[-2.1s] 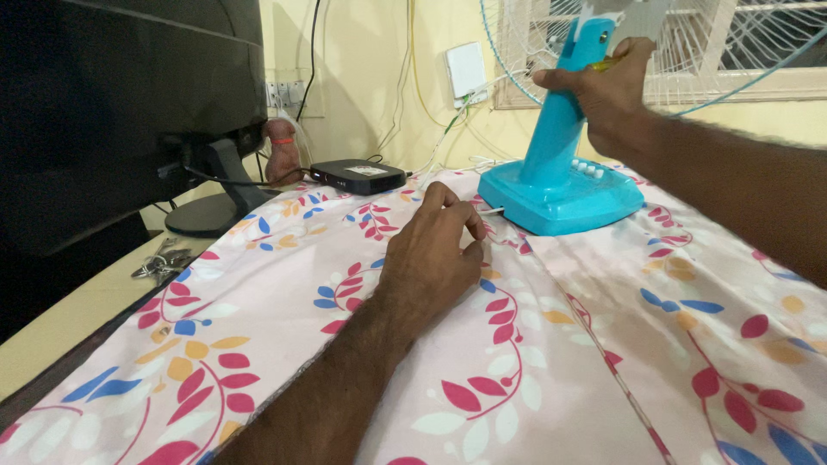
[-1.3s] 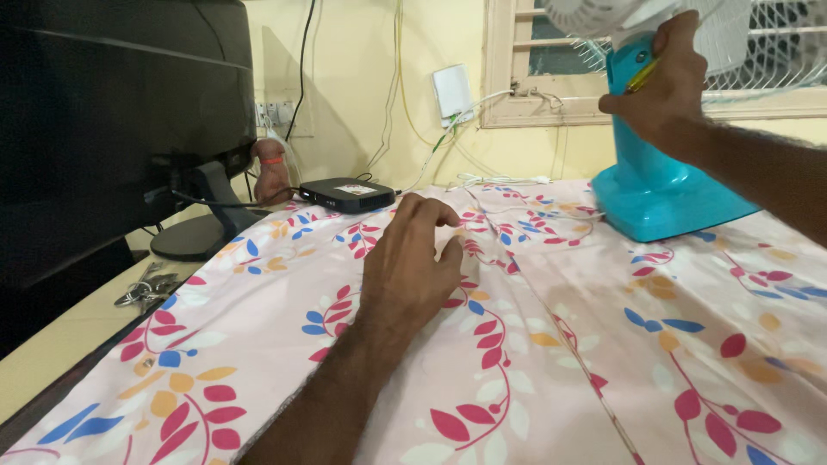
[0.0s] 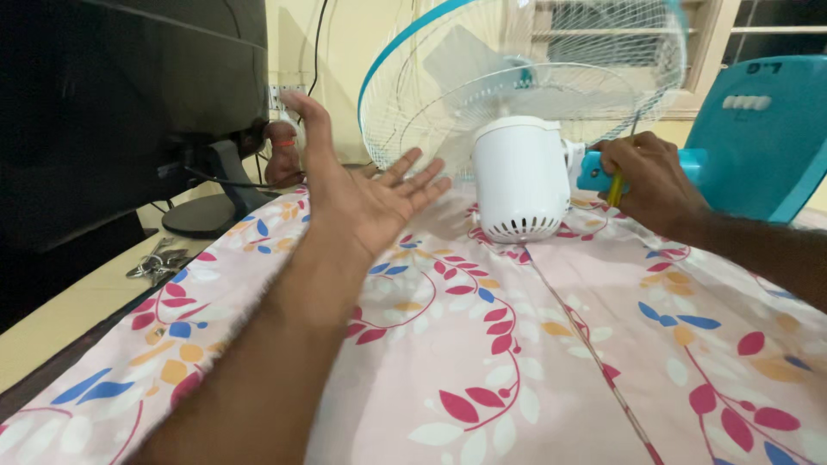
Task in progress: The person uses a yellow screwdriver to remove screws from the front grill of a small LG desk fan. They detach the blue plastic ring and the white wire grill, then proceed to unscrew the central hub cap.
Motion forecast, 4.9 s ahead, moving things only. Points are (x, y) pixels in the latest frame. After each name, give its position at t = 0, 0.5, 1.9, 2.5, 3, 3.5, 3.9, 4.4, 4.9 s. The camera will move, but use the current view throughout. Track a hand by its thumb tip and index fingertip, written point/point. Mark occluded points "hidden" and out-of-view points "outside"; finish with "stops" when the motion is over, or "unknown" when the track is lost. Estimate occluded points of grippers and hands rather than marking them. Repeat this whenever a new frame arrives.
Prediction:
blue and white desk fan: (549, 142) (540, 138) (566, 112) (560, 136) (568, 139) (583, 143) stops
yellow screwdriver: (618, 181) (608, 197) hidden hidden (684, 223) (647, 234) (650, 228) (645, 235) (617, 236)
blue plastic ring: (433, 15) (457, 2) (547, 99) (521, 173) (528, 217) (528, 242) (548, 232) (544, 223) (542, 226)
left hand: (292, 101)/(361, 164) (380, 22)/(394, 76) (402, 34)/(425, 49) (388, 82)/(433, 121) (431, 135)/(435, 147) (437, 148)/(455, 160) (463, 153)/(471, 174) (466, 147)/(474, 183) (472, 149)/(480, 173)
right hand: (604, 198)/(613, 171) (595, 206)/(601, 184) (640, 118)/(615, 139) (613, 136)/(597, 136) (671, 196)/(639, 214) (655, 218)/(639, 241) (655, 204)/(643, 227) (658, 217)/(649, 225) (638, 223)/(615, 227)

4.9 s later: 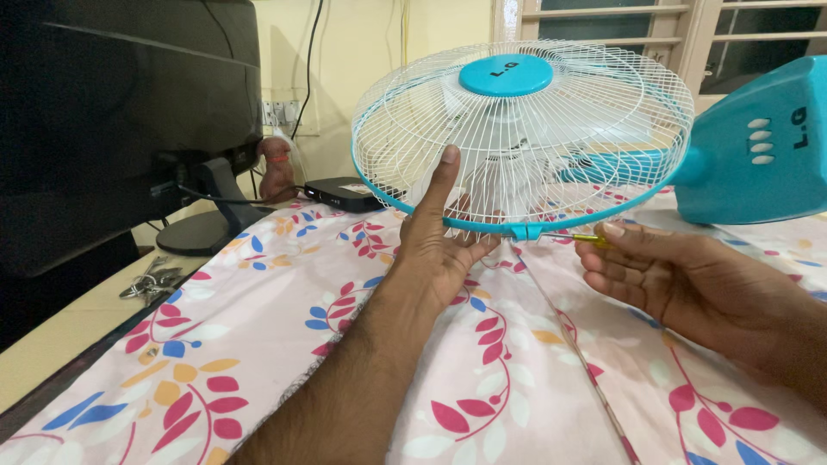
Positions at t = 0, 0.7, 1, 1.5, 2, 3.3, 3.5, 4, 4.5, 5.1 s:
yellow screwdriver: (597, 239) (612, 236) (615, 238) (607, 233) (612, 250) (605, 235) (604, 227) (592, 244) (607, 223) (610, 241)
blue plastic ring: (525, 231) (520, 232) (519, 231) (520, 230) (518, 228) (516, 229) (516, 221) (494, 262) (520, 243) (522, 231)
left hand: (453, 157)/(463, 180) (464, 164)/(469, 183) (467, 162)/(463, 186) (465, 162)/(467, 180) (462, 161)/(460, 181) (462, 159)/(455, 185) (457, 154)/(459, 196) (486, 184)/(394, 144) (446, 207)/(489, 128) (464, 235)/(515, 143)
right hand: (615, 226)/(595, 230) (620, 206)/(643, 247) (607, 248)/(620, 251) (616, 240)/(623, 224) (601, 255)/(609, 255) (616, 235)/(619, 244) (612, 232)/(615, 232) (591, 254)/(601, 235) (620, 224)/(627, 208) (629, 221)/(611, 245)

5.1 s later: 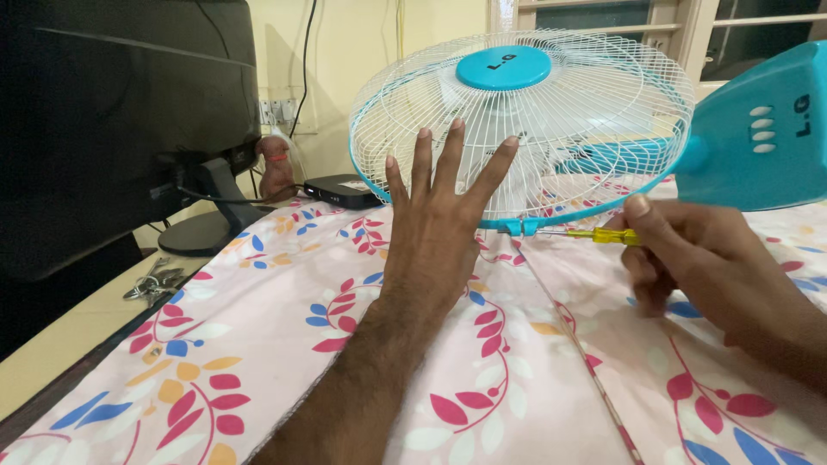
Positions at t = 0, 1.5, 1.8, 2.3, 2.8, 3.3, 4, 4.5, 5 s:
right hand: (629, 214)/(611, 239) (611, 233)/(604, 244) (601, 242)/(610, 235) (602, 240)/(609, 232) (606, 242)/(616, 242) (614, 238)/(616, 246) (619, 239)/(628, 267) (604, 248)/(608, 233) (608, 248)/(606, 235)

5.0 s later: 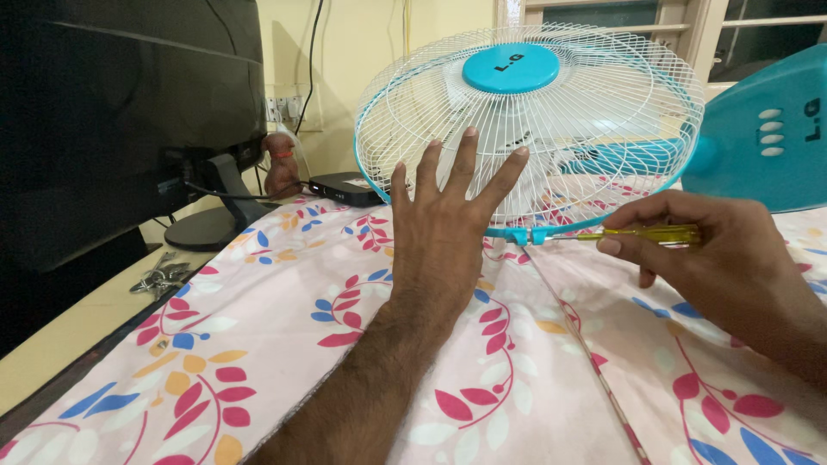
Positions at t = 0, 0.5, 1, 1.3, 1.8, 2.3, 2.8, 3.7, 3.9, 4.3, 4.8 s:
yellow screwdriver: (624, 235) (610, 240) (623, 232) (601, 244) (609, 246) (610, 248) (610, 250) (621, 253) (619, 256) (622, 245) (604, 251)
right hand: (616, 246)/(614, 233) (623, 233)/(624, 251) (616, 246)/(615, 232) (621, 252)/(621, 253) (616, 253)/(619, 250) (620, 261)/(620, 255) (613, 253)/(612, 247) (600, 269)/(605, 245) (601, 267)/(606, 269) (612, 263)/(608, 242) (609, 253)/(603, 246)

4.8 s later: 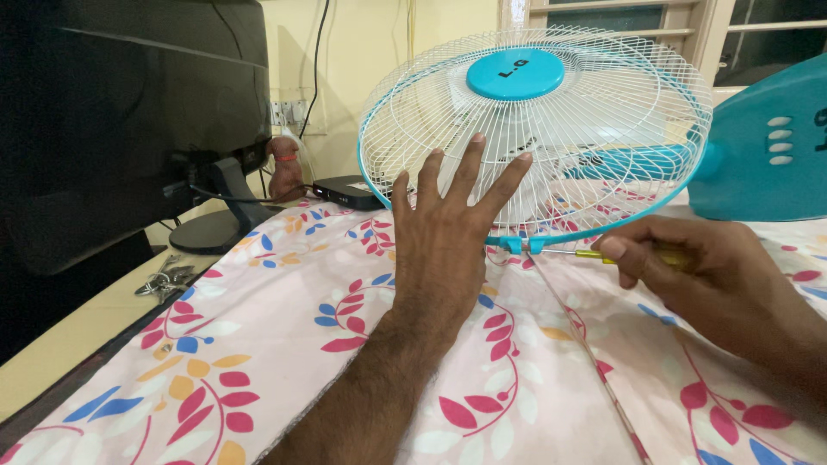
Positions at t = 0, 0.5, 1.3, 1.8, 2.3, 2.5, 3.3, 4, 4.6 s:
yellow screwdriver: (607, 256) (630, 254) (658, 334) (613, 325) (633, 318) (635, 312) (632, 313) (639, 302) (644, 306)
blue plastic ring: (525, 244) (525, 244) (526, 243) (524, 244) (550, 230) (559, 213) (563, 217) (582, 226) (577, 224)
left hand: (460, 232)/(526, 152) (461, 226)/(525, 151) (461, 226)/(523, 151) (457, 226)/(524, 149) (482, 262)/(524, 144) (540, 253)/(522, 147) (566, 270)/(532, 174) (489, 241)/(546, 201) (518, 242)/(540, 212)
right hand: (612, 258)/(606, 251) (613, 269)/(622, 244) (572, 252)/(561, 271) (554, 241)/(549, 255) (581, 228)/(584, 235) (590, 216)/(599, 230) (609, 217)/(602, 220) (634, 184)/(648, 161) (643, 184)/(647, 145)

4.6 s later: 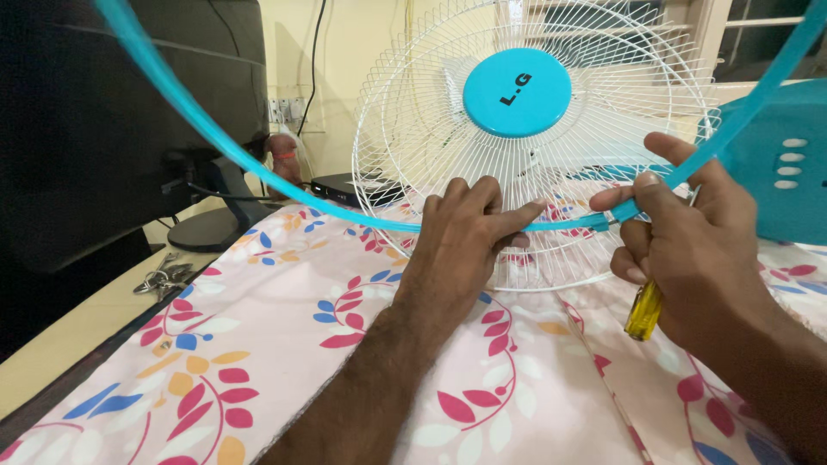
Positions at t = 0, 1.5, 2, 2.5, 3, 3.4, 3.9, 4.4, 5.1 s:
yellow screwdriver: (647, 305) (651, 314) (652, 314) (646, 317) (643, 318) (646, 323) (651, 338) stops
blue plastic ring: (581, 222) (570, 215) (568, 209) (567, 207) (582, 201) (576, 196) (506, 154) (488, 161) (507, 181)
left hand: (521, 239)/(545, 209) (442, 200)/(440, 142) (447, 197)/(439, 144) (545, 232)/(564, 182) (517, 245)/(573, 179) (522, 223)/(562, 175) (470, 211)/(491, 150) (459, 211)/(471, 161) (528, 194)/(499, 210)
right hand: (648, 183)/(653, 144) (621, 180)/(622, 205) (619, 176)/(622, 192) (594, 187)/(598, 186) (605, 171)/(596, 188) (599, 175)/(586, 205) (579, 200)/(580, 202) (565, 215)/(574, 205) (564, 212)/(572, 203)

